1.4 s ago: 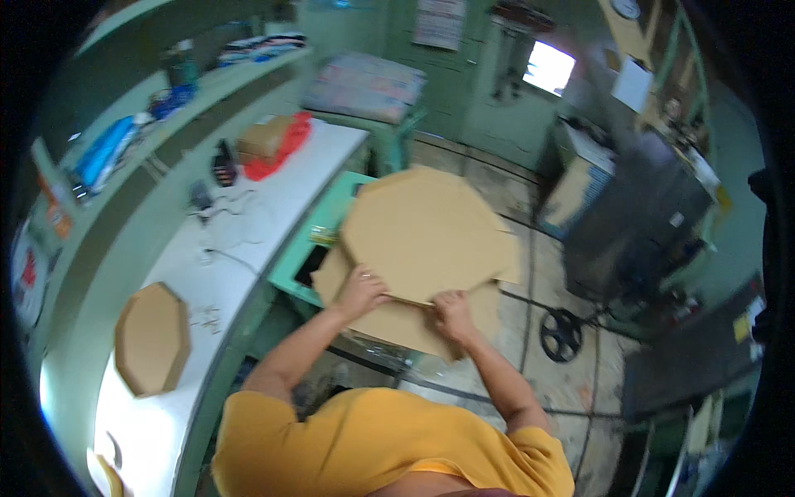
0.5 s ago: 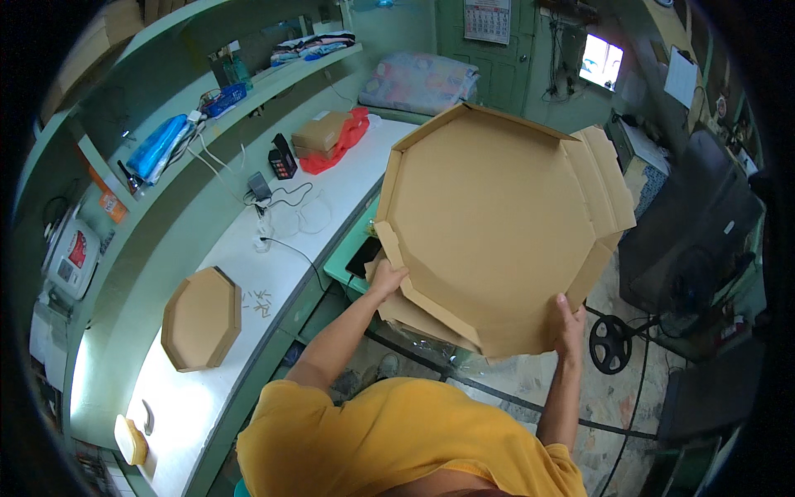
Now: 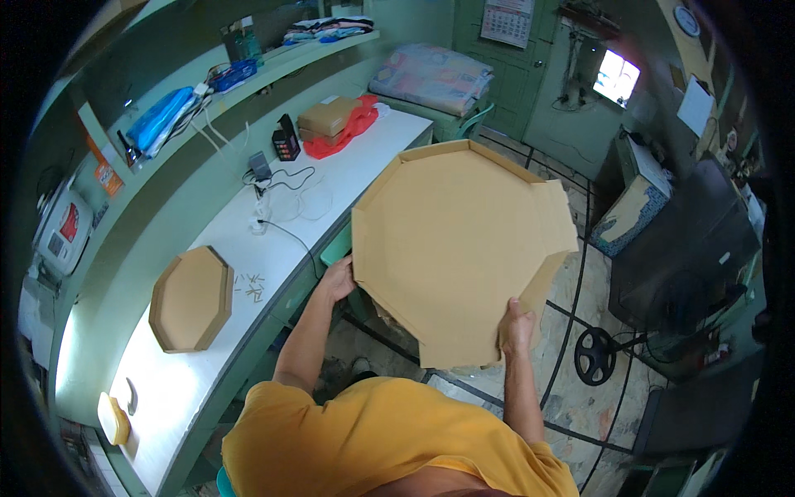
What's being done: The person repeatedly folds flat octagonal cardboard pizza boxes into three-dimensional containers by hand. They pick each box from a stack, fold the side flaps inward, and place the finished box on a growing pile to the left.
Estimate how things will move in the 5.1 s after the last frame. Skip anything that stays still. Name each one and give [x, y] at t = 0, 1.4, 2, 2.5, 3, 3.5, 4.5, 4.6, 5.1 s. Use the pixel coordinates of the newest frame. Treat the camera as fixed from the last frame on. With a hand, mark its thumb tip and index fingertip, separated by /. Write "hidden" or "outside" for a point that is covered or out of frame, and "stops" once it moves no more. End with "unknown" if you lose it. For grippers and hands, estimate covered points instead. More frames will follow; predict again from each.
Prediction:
octagonal brown cardboard pizza box: [455, 248] [325, 209] [319, 217] [345, 220] [466, 266] [461, 263] [456, 266] [458, 266] [460, 255]
left hand: [354, 251]/[367, 252] [265, 236]/[268, 238] [259, 240]/[259, 239] [258, 260]/[259, 255] [349, 240]/[353, 236] [403, 308]/[409, 301] [395, 335]/[412, 303] [394, 337]/[412, 304] [419, 300]/[418, 288]
right hand: [513, 297]/[510, 293] [373, 240]/[378, 244] [371, 246]/[375, 256] [404, 256]/[405, 259] [497, 320]/[490, 324] [479, 337]/[480, 323] [457, 350]/[478, 316] [458, 347]/[478, 316] [464, 315]/[472, 307]

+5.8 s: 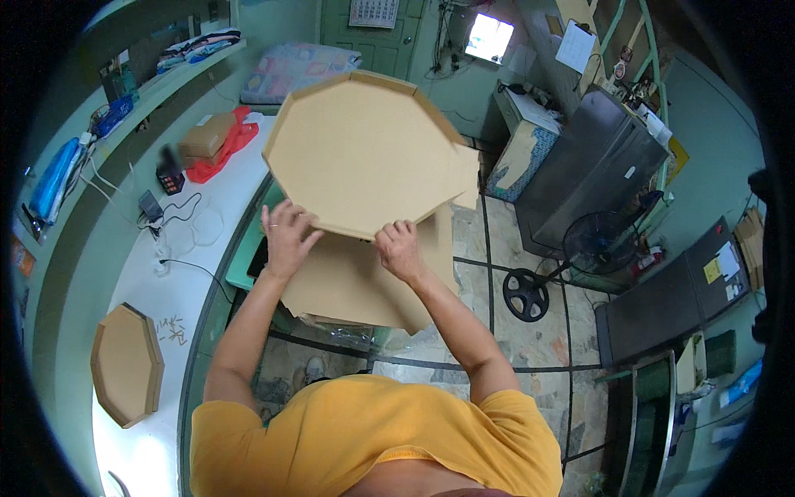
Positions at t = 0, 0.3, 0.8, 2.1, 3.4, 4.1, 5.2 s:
octagonal brown cardboard pizza box: [363, 155] [352, 137] [352, 157] [191, 238] [293, 215] [346, 234] [346, 230]
left hand: [316, 232]/[307, 221] [293, 236]/[291, 237] [287, 233]/[286, 224] [156, 288]/[156, 287] [170, 289]/[171, 293] [306, 287]/[308, 282] [319, 282]/[315, 272]
right hand: [381, 248]/[380, 240] [370, 243]/[369, 236] [470, 201]/[508, 179] [243, 251]/[243, 239] [354, 248]/[357, 244] [387, 291]/[387, 285] [365, 285]/[373, 277]

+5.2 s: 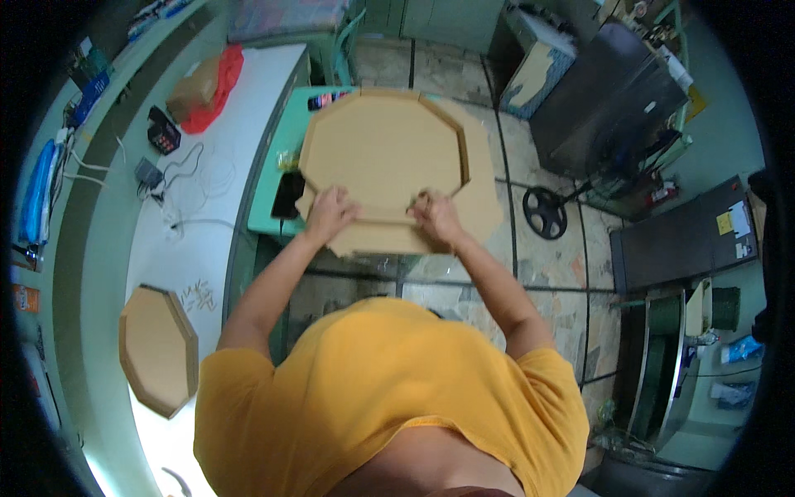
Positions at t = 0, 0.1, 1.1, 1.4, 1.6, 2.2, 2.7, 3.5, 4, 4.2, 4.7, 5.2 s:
octagonal brown cardboard pizza box: [383, 155] [384, 154] [216, 109] [185, 149] [160, 190] [169, 217] [167, 218] [165, 226] [164, 227] [146, 246] [122, 297] [143, 346]
left hand: [357, 214]/[351, 203] [359, 226]/[355, 211] [267, 192]/[267, 185] [213, 239]/[207, 230] [204, 254]/[199, 245] [190, 274]/[194, 267] [172, 270]/[182, 268] [165, 268]/[172, 260] [164, 271]/[180, 263] [165, 285]/[180, 281] [161, 356]/[166, 350] [163, 389]/[169, 409]
right hand: [410, 212]/[415, 203] [408, 223]/[415, 213] [303, 204]/[291, 188] [338, 99]/[347, 81] [304, 131]/[301, 123] [280, 179]/[280, 176] [270, 185]/[272, 179] [279, 180]/[279, 176] [266, 180]/[266, 177] [240, 189]/[241, 189] [224, 191]/[223, 183] [370, 173]/[367, 186]

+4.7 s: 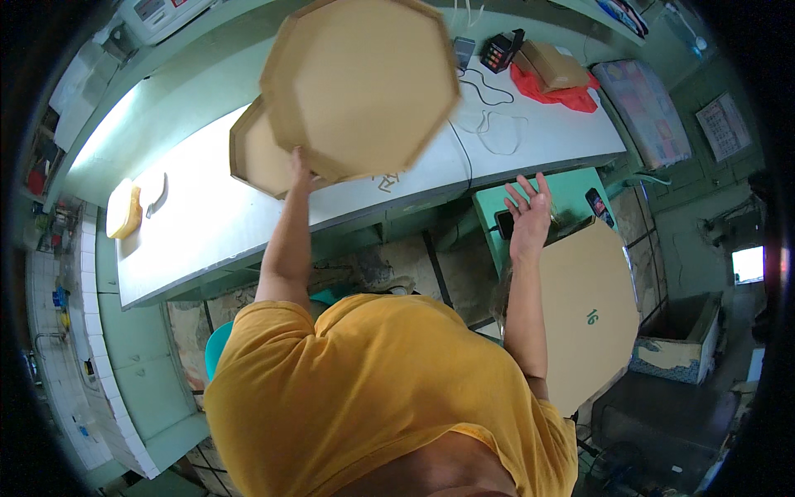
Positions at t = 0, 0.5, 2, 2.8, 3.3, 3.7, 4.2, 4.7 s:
octagonal brown cardboard pizza box: [359, 84] [298, 124] [311, 135] stops
octagonal brown cardboard pizza box marked 16: [576, 317] [576, 317] [584, 318] [633, 351] [642, 353] [706, 349] [676, 385] [618, 342]
left hand: [299, 144]/[305, 145] [263, 158]/[243, 171] [568, 208]/[574, 211] [634, 191]/[636, 194] [631, 261]/[631, 250] [690, 287]/[696, 248] [660, 274]/[664, 246] [590, 298]/[588, 275]
right hand: [543, 191]/[536, 175] [580, 305]/[568, 304] [594, 378]/[591, 377] [663, 410]/[664, 391] [649, 415]/[657, 407] [673, 442]/[679, 477] [655, 458]/[658, 448] [629, 399]/[650, 399]

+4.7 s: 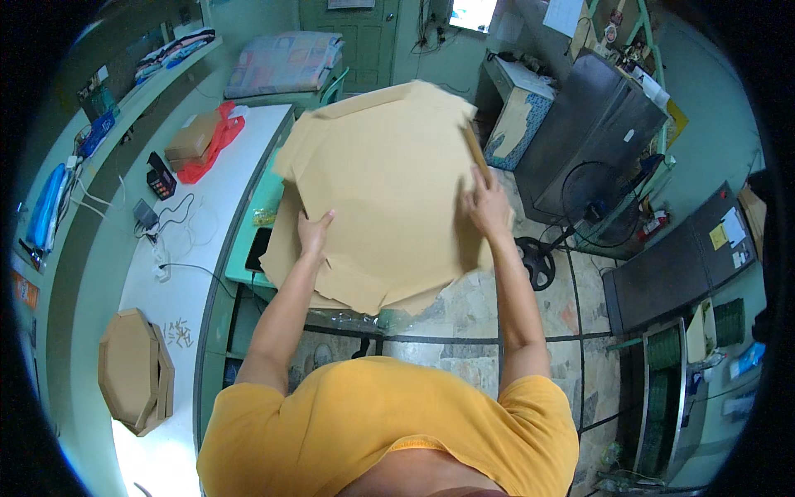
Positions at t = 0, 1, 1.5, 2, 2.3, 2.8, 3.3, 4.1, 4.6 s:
octagonal brown cardboard pizza box marked 16: [383, 196] [362, 221] [361, 221] [361, 214] [364, 210] [358, 196] [334, 130] [289, 183] [202, 220]
left hand: [331, 215]/[315, 208] [344, 272]/[342, 268] [344, 296]/[344, 269] [342, 263]/[340, 261] [349, 275]/[346, 261] [351, 260]/[344, 252] [331, 217]/[333, 216] [232, 267]/[234, 259] [177, 316]/[176, 315]
right hand: [464, 193]/[477, 165] [404, 260]/[405, 257] [403, 303]/[408, 257] [399, 252]/[405, 253] [395, 264]/[396, 253] [394, 259]/[396, 253] [353, 234]/[356, 214] [383, 200]/[387, 190] [265, 232]/[272, 226]

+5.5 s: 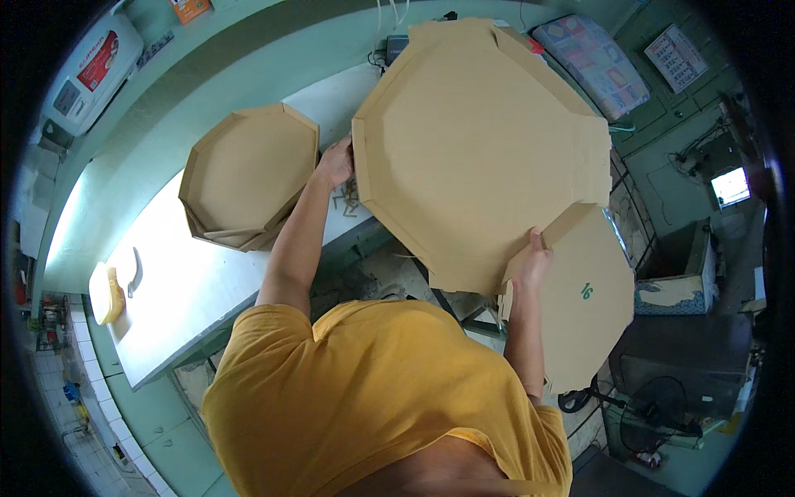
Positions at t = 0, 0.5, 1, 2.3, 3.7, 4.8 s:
octagonal brown cardboard pizza box marked 16: [475, 158] [541, 188] [579, 287] [580, 283] [596, 285] [685, 232]
left hand: [355, 134]/[364, 135] [362, 162]/[355, 160] [529, 275]/[548, 272] [389, 148]/[383, 131] [541, 291]/[546, 282] [598, 262]/[590, 252]
right hand: [535, 229]/[533, 229] [568, 269]/[565, 269] [579, 355]/[587, 355] [570, 352]/[572, 345] [573, 334]/[574, 334] [599, 291]/[608, 285]

